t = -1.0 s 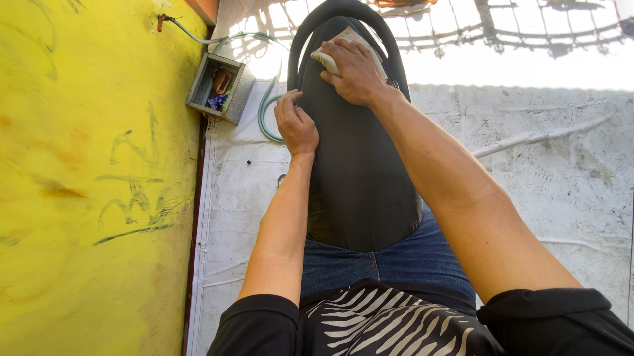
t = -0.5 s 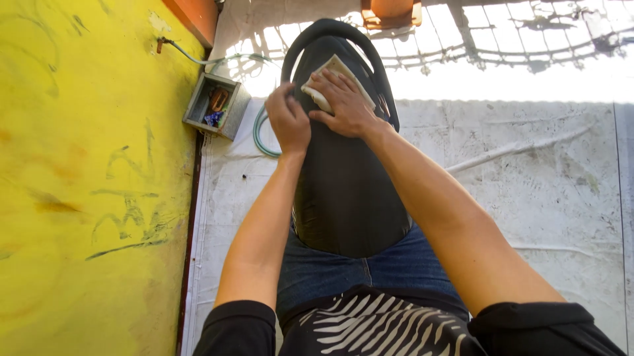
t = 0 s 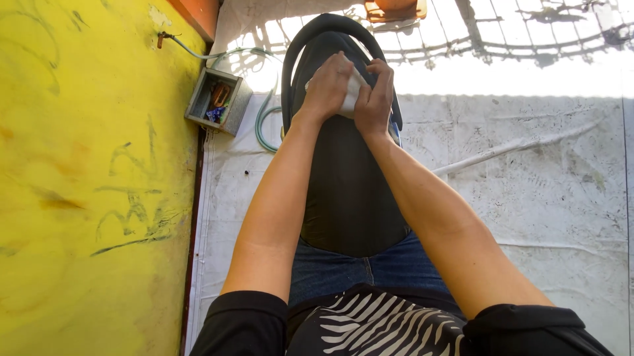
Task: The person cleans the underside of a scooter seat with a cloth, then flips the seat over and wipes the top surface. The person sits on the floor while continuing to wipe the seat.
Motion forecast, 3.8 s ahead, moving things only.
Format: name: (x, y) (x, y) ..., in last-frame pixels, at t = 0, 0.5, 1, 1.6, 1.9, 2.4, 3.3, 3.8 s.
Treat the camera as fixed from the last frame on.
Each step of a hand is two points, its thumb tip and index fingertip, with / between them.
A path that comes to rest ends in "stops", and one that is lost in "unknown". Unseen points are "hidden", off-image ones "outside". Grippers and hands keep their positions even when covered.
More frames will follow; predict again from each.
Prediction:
beige cleaning cloth: (343, 91) (333, 89) (323, 179) (318, 124) (331, 76) (311, 114) (344, 151) (340, 79)
left hand: (348, 65)/(342, 56) (353, 99)/(341, 70) (333, 187)/(317, 159) (326, 127)/(312, 101) (338, 73)/(332, 48) (308, 112)/(295, 92) (360, 153)/(348, 124) (357, 74)/(345, 51)
right hand: (367, 90)/(369, 70) (371, 81)/(368, 67) (337, 101)/(358, 68) (339, 117)/(356, 83) (346, 113)/(354, 84) (353, 113)/(355, 86) (368, 116)/(361, 96) (368, 119)/(369, 94)

